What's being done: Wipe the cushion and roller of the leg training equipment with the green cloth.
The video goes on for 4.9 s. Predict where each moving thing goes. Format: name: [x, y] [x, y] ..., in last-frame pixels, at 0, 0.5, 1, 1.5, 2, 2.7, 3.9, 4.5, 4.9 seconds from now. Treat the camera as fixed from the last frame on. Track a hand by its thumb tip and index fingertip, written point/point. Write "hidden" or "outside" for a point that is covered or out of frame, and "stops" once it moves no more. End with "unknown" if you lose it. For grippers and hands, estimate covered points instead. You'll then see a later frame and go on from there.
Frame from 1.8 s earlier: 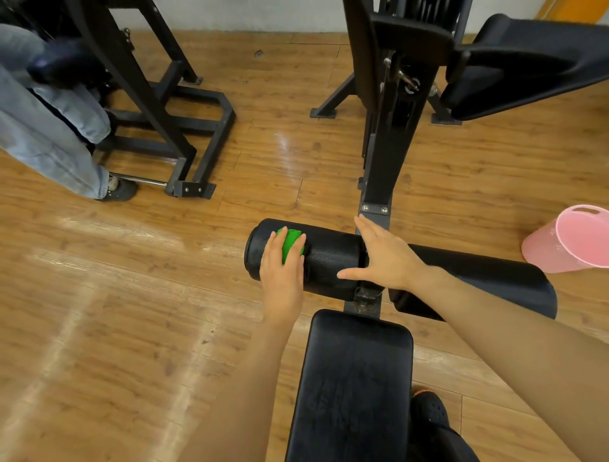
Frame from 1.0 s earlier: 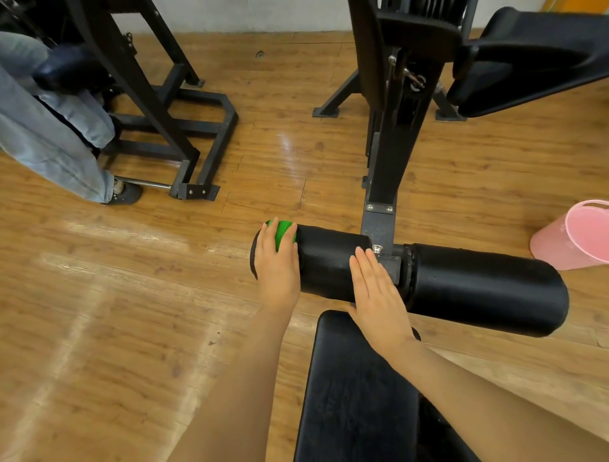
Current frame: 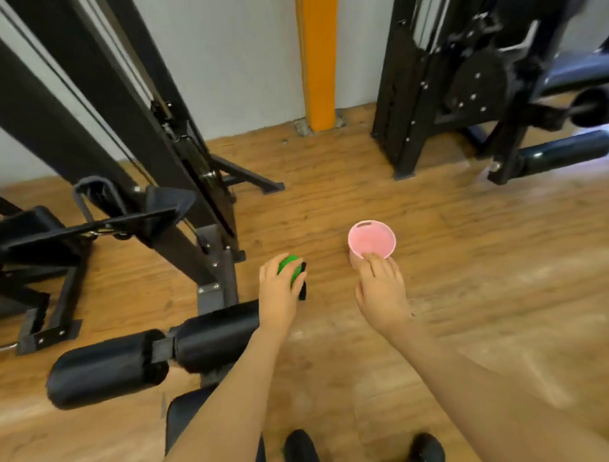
green cloth: [291, 268] [560, 205] outside outside outside outside [561, 67] [539, 79] [548, 79]
left hand: [301, 272]/[299, 259] [564, 220]/[568, 207] outside outside outside outside [563, 64]/[554, 65] [540, 78]/[534, 77] [548, 78]/[543, 76]
right hand: [362, 293]/[357, 264] outside outside outside outside outside [559, 56]/[545, 56] [537, 71]/[523, 70] [536, 73]/[524, 74]

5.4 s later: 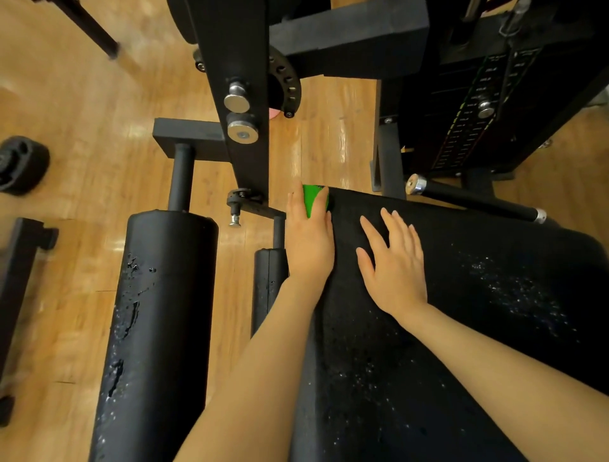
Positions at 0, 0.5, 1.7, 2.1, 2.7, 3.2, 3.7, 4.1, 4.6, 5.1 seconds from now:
green cloth: [313, 198] [312, 232] [338, 233] [346, 197] [355, 205] [355, 245] [365, 217] [371, 214] [373, 238] [383, 209]
left hand: [323, 214]/[322, 192] [328, 249]/[324, 219] [350, 251]/[349, 234] [352, 212]/[353, 199] [359, 223]/[362, 206] [359, 268]/[367, 241] [367, 241]/[375, 214] [372, 238]/[381, 209] [376, 265]/[387, 232] [383, 231]/[393, 204]
right hand: [363, 248]/[368, 217] [363, 246]/[370, 217] [386, 251]/[392, 224] [386, 251]/[394, 224] [392, 249]/[404, 222] [408, 250]/[420, 223] [408, 251]/[420, 223] [408, 250]/[420, 223] [421, 251]/[433, 224] [431, 265]/[438, 237]

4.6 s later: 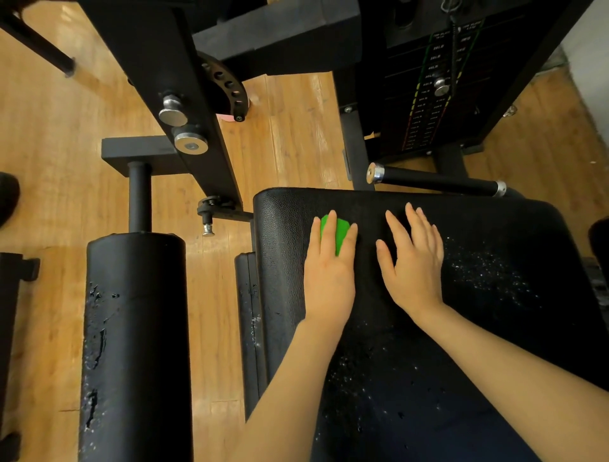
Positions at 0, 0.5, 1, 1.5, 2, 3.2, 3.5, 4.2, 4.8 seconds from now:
green cloth: [336, 232] [343, 202] [353, 200] [356, 216] [367, 220] [388, 195] [387, 243] [311, 240] [294, 260]
left hand: [343, 259]/[348, 225] [346, 224]/[352, 196] [356, 222]/[363, 197] [360, 241]/[367, 210] [369, 247]/[378, 216] [386, 220]/[396, 193] [390, 270]/[399, 240] [315, 261]/[322, 232] [303, 279]/[304, 251]
right hand: [383, 240]/[392, 212] [395, 252]/[400, 223] [396, 252]/[400, 224] [395, 251]/[414, 219] [403, 252]/[414, 226] [421, 257]/[429, 232] [420, 258]/[429, 231] [392, 266]/[399, 238] [386, 270]/[391, 242]

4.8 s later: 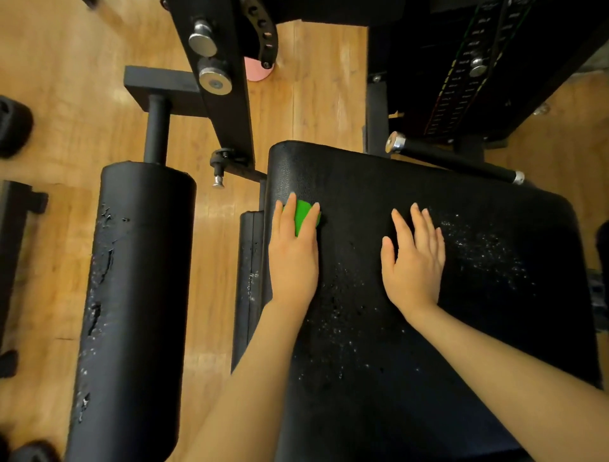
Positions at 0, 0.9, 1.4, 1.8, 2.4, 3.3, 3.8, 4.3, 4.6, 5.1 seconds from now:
green cloth: [302, 215] [309, 220] [316, 252] [331, 226] [345, 216] [351, 259] [366, 222] [374, 227] [368, 258] [392, 218]
left hand: [307, 235]/[313, 208] [316, 240]/[318, 214] [325, 272]/[328, 249] [336, 248]/[344, 223] [349, 233]/[355, 209] [354, 281]/[365, 254] [368, 244]/[379, 220] [371, 248]/[383, 225] [366, 280]/[380, 255] [391, 232]/[401, 207]
right hand: [391, 238]/[400, 212] [391, 237]/[400, 211] [414, 256]/[423, 232] [413, 259]/[426, 235] [413, 260]/[426, 235] [412, 260]/[425, 235] [412, 260]/[425, 236] [412, 261]/[426, 235] [422, 263]/[437, 236] [436, 274]/[450, 250]

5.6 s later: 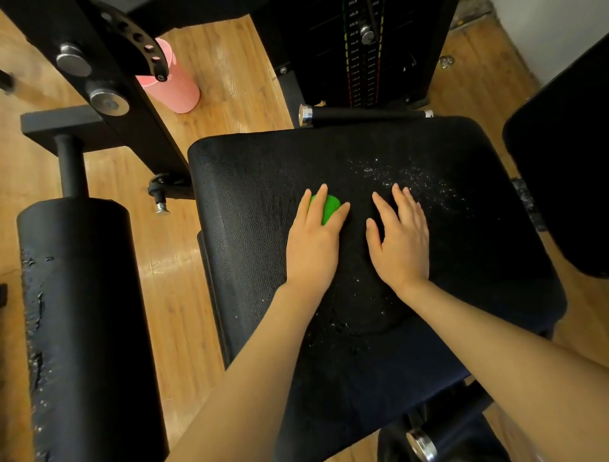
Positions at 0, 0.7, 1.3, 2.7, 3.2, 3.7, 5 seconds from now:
green cloth: [327, 209] [323, 231] [232, 253] [269, 271] [290, 317] [288, 272] [306, 252]
left hand: [333, 228]/[340, 204] [330, 254]/[338, 226] [243, 271]/[236, 240] [283, 286]/[276, 266] [305, 333]/[300, 307] [301, 287]/[295, 265] [318, 267]/[311, 244]
right hand: [373, 219]/[379, 193] [372, 222]/[381, 191] [349, 255]/[354, 224] [377, 261]/[376, 232] stops

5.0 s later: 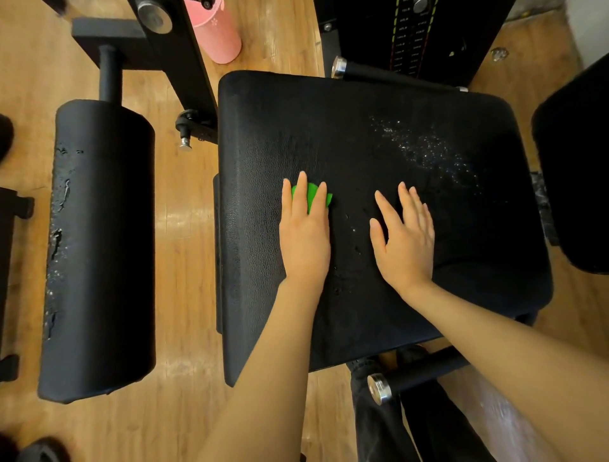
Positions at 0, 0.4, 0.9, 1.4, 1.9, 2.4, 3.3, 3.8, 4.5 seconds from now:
green cloth: [311, 196] [323, 243] [336, 183] [359, 204] [364, 210] [354, 178] [362, 253] [286, 266] [246, 277]
left hand: [320, 213]/[317, 190] [336, 256]/[331, 235] [347, 195]/[342, 182] [364, 215]/[364, 202] [368, 226]/[370, 211] [358, 195]/[360, 177] [363, 275]/[367, 251] [296, 279]/[293, 259] [257, 291]/[255, 272]
right hand: [378, 219]/[384, 191] [385, 216]/[388, 191] [399, 217]/[404, 191] [400, 216]/[404, 191] [404, 217]/[404, 191] [404, 218]/[406, 191] [404, 253]/[404, 226] [405, 253]/[404, 226] [390, 269]/[388, 242]

